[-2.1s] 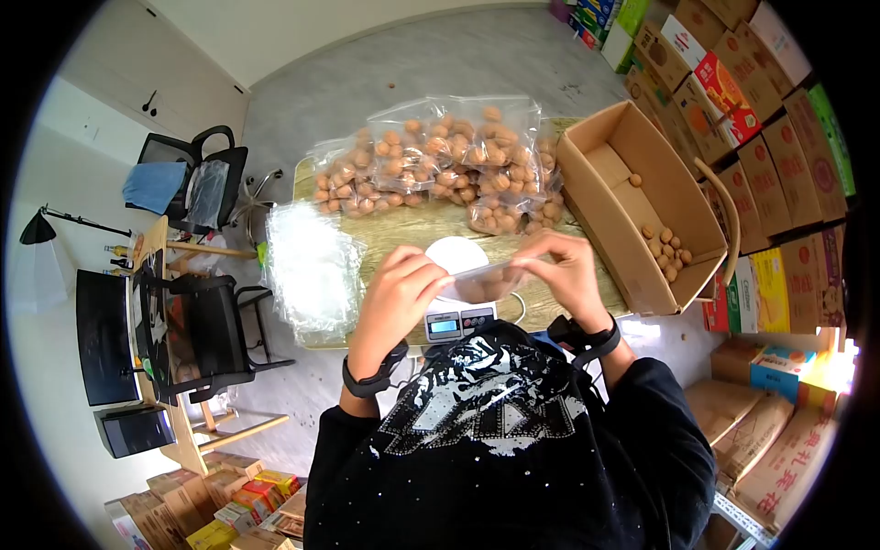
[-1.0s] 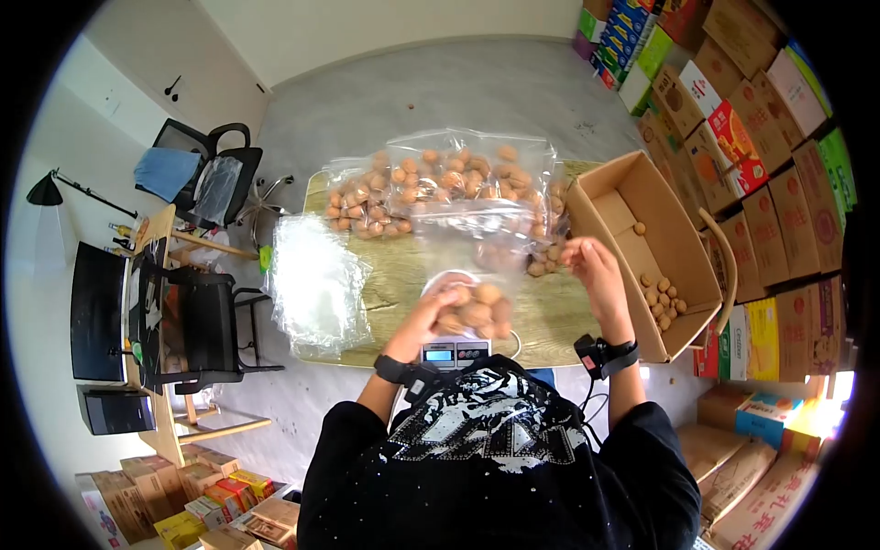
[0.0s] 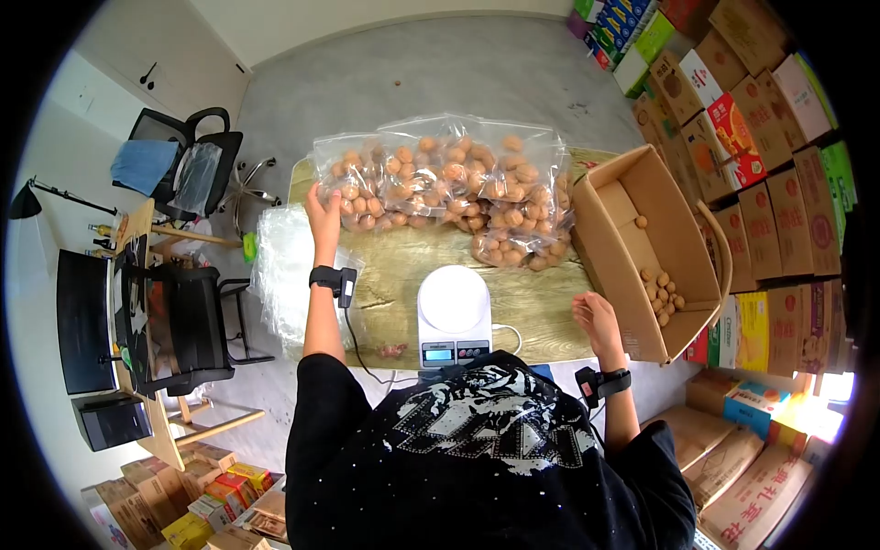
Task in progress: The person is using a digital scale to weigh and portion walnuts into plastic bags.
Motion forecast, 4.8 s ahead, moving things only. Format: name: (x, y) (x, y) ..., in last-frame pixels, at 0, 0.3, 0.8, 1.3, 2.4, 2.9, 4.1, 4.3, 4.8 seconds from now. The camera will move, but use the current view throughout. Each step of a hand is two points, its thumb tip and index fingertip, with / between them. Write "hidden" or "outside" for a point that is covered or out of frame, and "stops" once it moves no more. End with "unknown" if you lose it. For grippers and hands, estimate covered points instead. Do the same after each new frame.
clear zip bag: hidden hidden hidden hidden (271, 296) (312, 285) (431, 329) (445, 308) (490, 304)
left hand: (337, 192)/(318, 183) (343, 202)/(321, 187) (350, 296)/(325, 281) (340, 312)/(336, 301) (257, 305)/(253, 298) (340, 291)/(336, 290) (455, 362)/(455, 355) (469, 351)/(461, 337) (469, 317)/(465, 313)
right hand: (588, 293)/(578, 298) (585, 293)/(573, 297) (583, 307)/(573, 310) (553, 298)/(544, 303) (523, 297)/(515, 305) (536, 304)/(527, 309) (477, 316)/(478, 323) (482, 311)/(488, 317) (507, 314)/(520, 323)

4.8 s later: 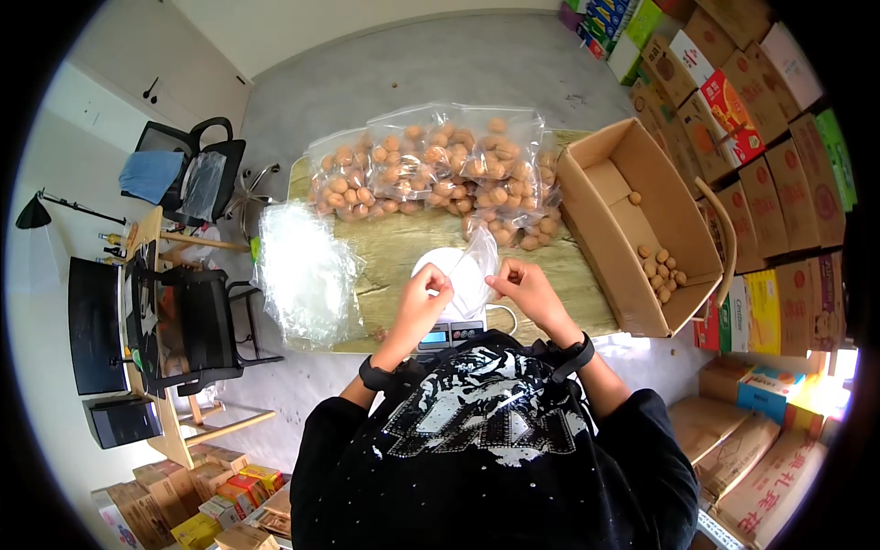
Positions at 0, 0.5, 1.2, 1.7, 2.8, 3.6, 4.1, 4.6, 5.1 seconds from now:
clear zip bag: (470, 272) (488, 277) (479, 267) (490, 267) (615, 255) (651, 274) (643, 270) (637, 278) (635, 282)
single walnut: (635, 198) (635, 198) (635, 198) hidden (634, 264) (656, 274) (649, 264) (639, 275) (637, 278)
left hand: (450, 287)/(446, 284) (453, 276)/(455, 264) (464, 268)/(464, 262) (471, 269)/(470, 264) (606, 262)/(594, 274) (649, 267)/(640, 284) (642, 271)/(631, 288) (634, 281)/(628, 299) (632, 285)/(628, 303)
right hand: (486, 281)/(501, 291) (527, 283)/(537, 293) (602, 206)/(604, 230) (626, 203)/(630, 191) (625, 279)/(626, 257) (686, 264)/(678, 250) (642, 265)/(639, 251) (635, 287)/(627, 270) (621, 290)/(613, 272)

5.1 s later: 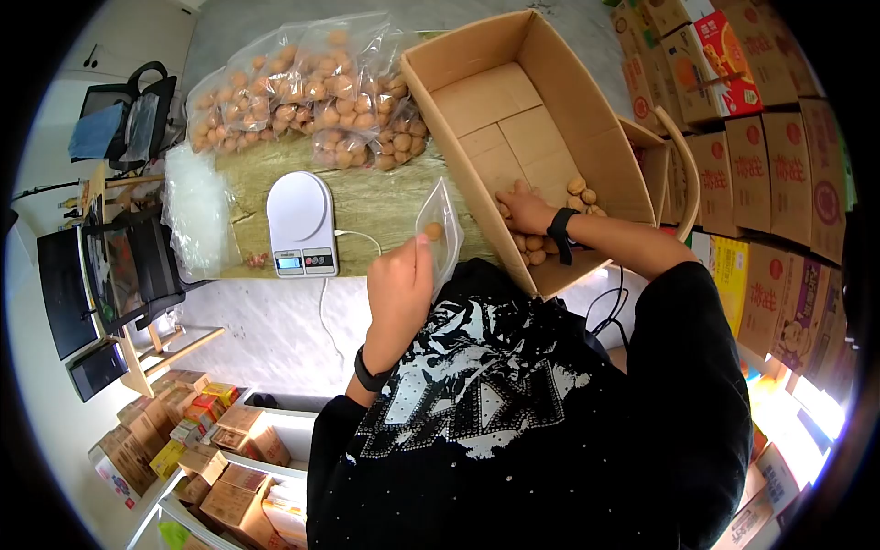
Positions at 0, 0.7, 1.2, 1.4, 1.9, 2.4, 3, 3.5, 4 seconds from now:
clear zip bag: (439, 234) (441, 218) (452, 220) (449, 225) (423, 229) (411, 232) (405, 233) (409, 234) (427, 235)
handful of walnuts: (507, 209) (539, 158) (465, 218) (452, 220) (421, 225) (409, 229) hidden hidden hidden
single walnut: hidden (487, 160) (487, 160) (487, 160) (487, 164) (474, 125) hidden hidden hidden
left hand: (423, 240)/(426, 260) (428, 219)/(429, 238) (434, 211)/(437, 232) (433, 212)/(436, 234) (404, 223)/(411, 244) (392, 227)/(398, 248) (381, 233)/(393, 254) (388, 234)/(398, 254) (408, 232)/(417, 255)
right hand: (506, 225)/(499, 201) (524, 147)/(518, 150) (460, 198)/(444, 203) (449, 212)/(432, 211) (491, 162)/(492, 154) (468, 131)/(468, 110) (518, 161)/(509, 146) (536, 202)/(533, 192) (444, 241)/(437, 214)

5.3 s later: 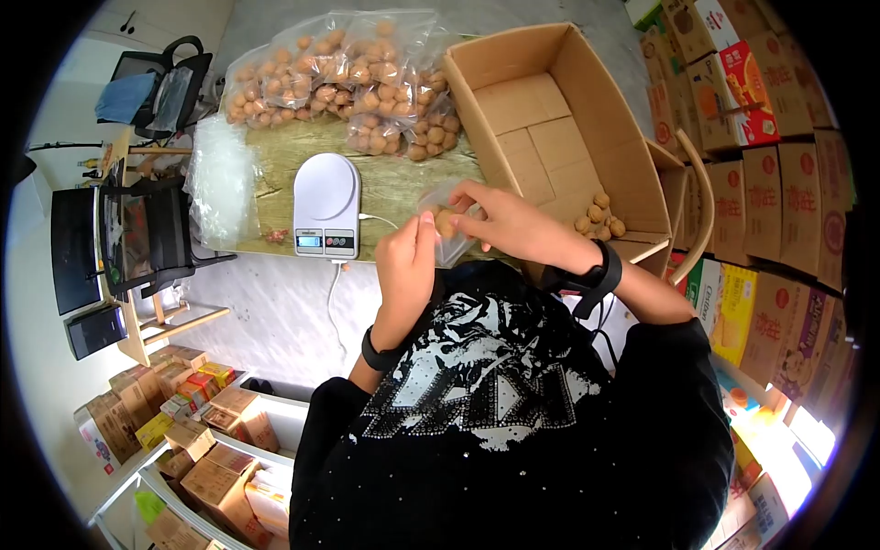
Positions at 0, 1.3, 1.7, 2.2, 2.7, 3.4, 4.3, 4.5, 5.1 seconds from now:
clear zip bag: (447, 223) (300, 187) (311, 167) (317, 174) (314, 175) (314, 175) (312, 174) (304, 180) (308, 197)
left hand: (428, 215)/(434, 240) (277, 206)/(291, 181) (301, 179)/(303, 170) (303, 188)/(303, 181) (246, 231)/(245, 222) (265, 200)/(267, 194) (279, 146)/(281, 134) (268, 154)/(270, 145) (279, 167)/(277, 172)
right hand: (455, 217)/(457, 214) (319, 176)/(313, 173) (318, 163)/(321, 156) (335, 164)/(342, 164) (404, 182)/(404, 183) (359, 165)/(363, 168) (332, 137)/(334, 134) (334, 148)/(337, 147) (372, 170)/(377, 151)

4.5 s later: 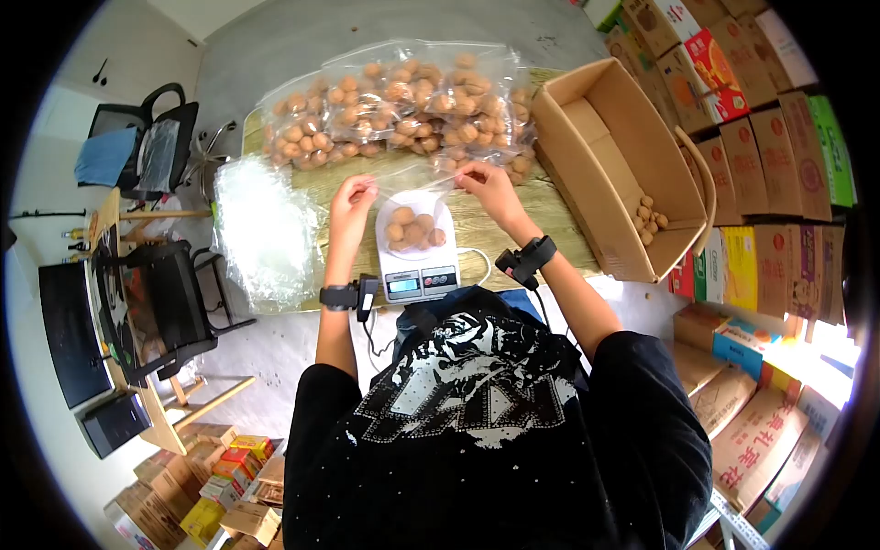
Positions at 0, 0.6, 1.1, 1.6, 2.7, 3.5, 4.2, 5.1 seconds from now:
clear zip bag: (414, 217) (437, 233) (444, 226) (442, 222) (433, 231) (405, 230) (406, 212) (402, 207)
left hand: (374, 190)/(373, 180) (413, 201)/(407, 208) (416, 208)/(411, 216) (419, 210)/(412, 217) (411, 219)/(409, 220) (365, 208)/(366, 197) (341, 246)/(343, 233) (365, 180)/(346, 154)
right hand: (458, 180)/(456, 179) (548, 199)/(542, 181) (635, 205)/(641, 193) (624, 211)/(629, 202) (483, 213)/(472, 184) (435, 194)/(435, 186) (485, 211)/(483, 212) (417, 176)/(419, 141)

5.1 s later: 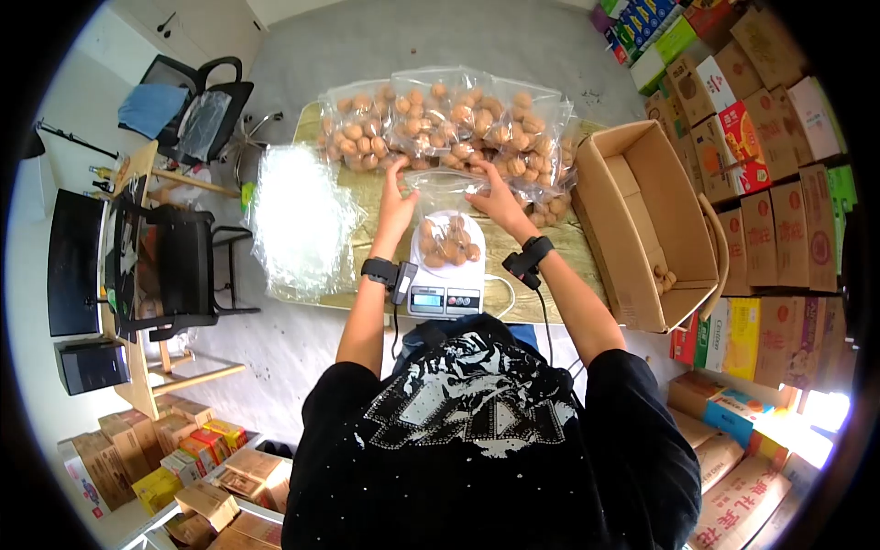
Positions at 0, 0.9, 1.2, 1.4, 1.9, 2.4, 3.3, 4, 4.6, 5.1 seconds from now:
clear zip bag: (445, 223) (463, 194) (477, 219) (494, 205) (489, 239) (496, 213) (479, 236) (492, 234) (507, 221) (558, 241)
left hand: (417, 189)/(404, 161) (417, 175)/(418, 169) (438, 175)/(439, 168) (452, 175)/(453, 169) (458, 181)/(457, 173) (478, 186)/(476, 175) (466, 197)/(461, 186) (490, 209)/(484, 200) (483, 207)/(479, 199) (550, 218)/(543, 208)
right hand: (467, 196)/(474, 164) (517, 178)/(517, 178) (552, 178)/(553, 178) (562, 189)/(563, 187) (505, 186)/(508, 175) (517, 194)/(522, 184) (502, 207)/(507, 196) (512, 212)/(516, 201) (554, 217)/(560, 213) (580, 221)/(578, 213)

